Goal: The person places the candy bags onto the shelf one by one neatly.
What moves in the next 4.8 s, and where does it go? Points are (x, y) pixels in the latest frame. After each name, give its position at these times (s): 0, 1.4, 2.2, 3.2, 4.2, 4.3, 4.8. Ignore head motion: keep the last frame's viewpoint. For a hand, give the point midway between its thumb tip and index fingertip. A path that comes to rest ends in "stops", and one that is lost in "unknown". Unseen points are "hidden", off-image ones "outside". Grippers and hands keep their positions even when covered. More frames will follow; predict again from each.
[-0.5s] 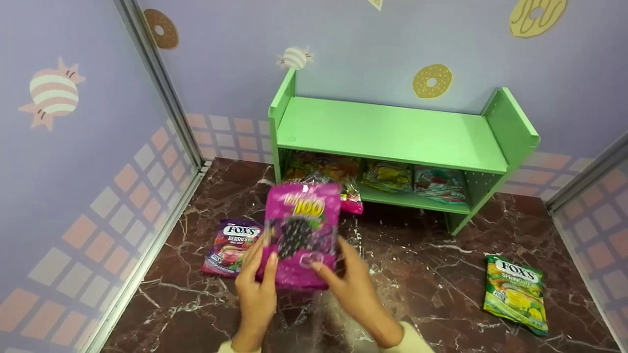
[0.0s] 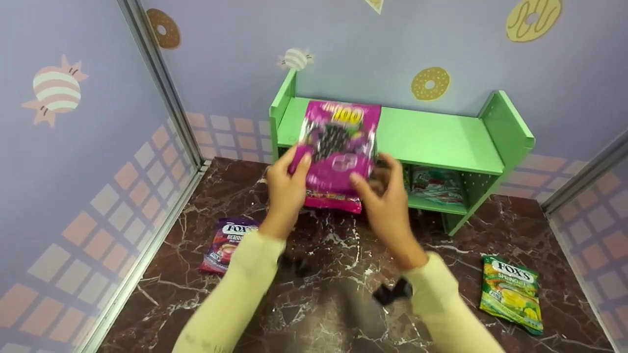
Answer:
magenta blackcurrant gummy bag: (336, 146) (342, 117) stops
purple Fox's berries candy bag: (226, 245) (236, 246) (264, 256) (407, 181) (408, 141) (404, 137) (404, 130)
left hand: (304, 146) (210, 226) (251, 241) (384, 176) (370, 203) (371, 205) (367, 215)
right hand: (359, 160) (339, 230) (331, 251) (406, 193) (390, 151) (390, 148) (420, 149)

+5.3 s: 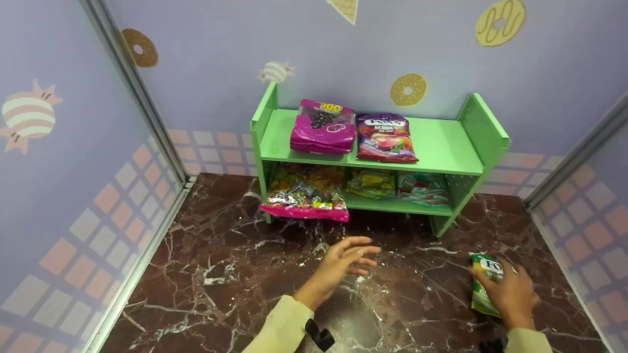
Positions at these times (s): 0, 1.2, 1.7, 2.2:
green Fox's candy bag: (493, 285) (482, 230) (446, 144) (447, 148)
left hand: (366, 242) (367, 262) (370, 268) (366, 269)
right hand: (481, 258) (483, 221) (437, 130) (420, 127)

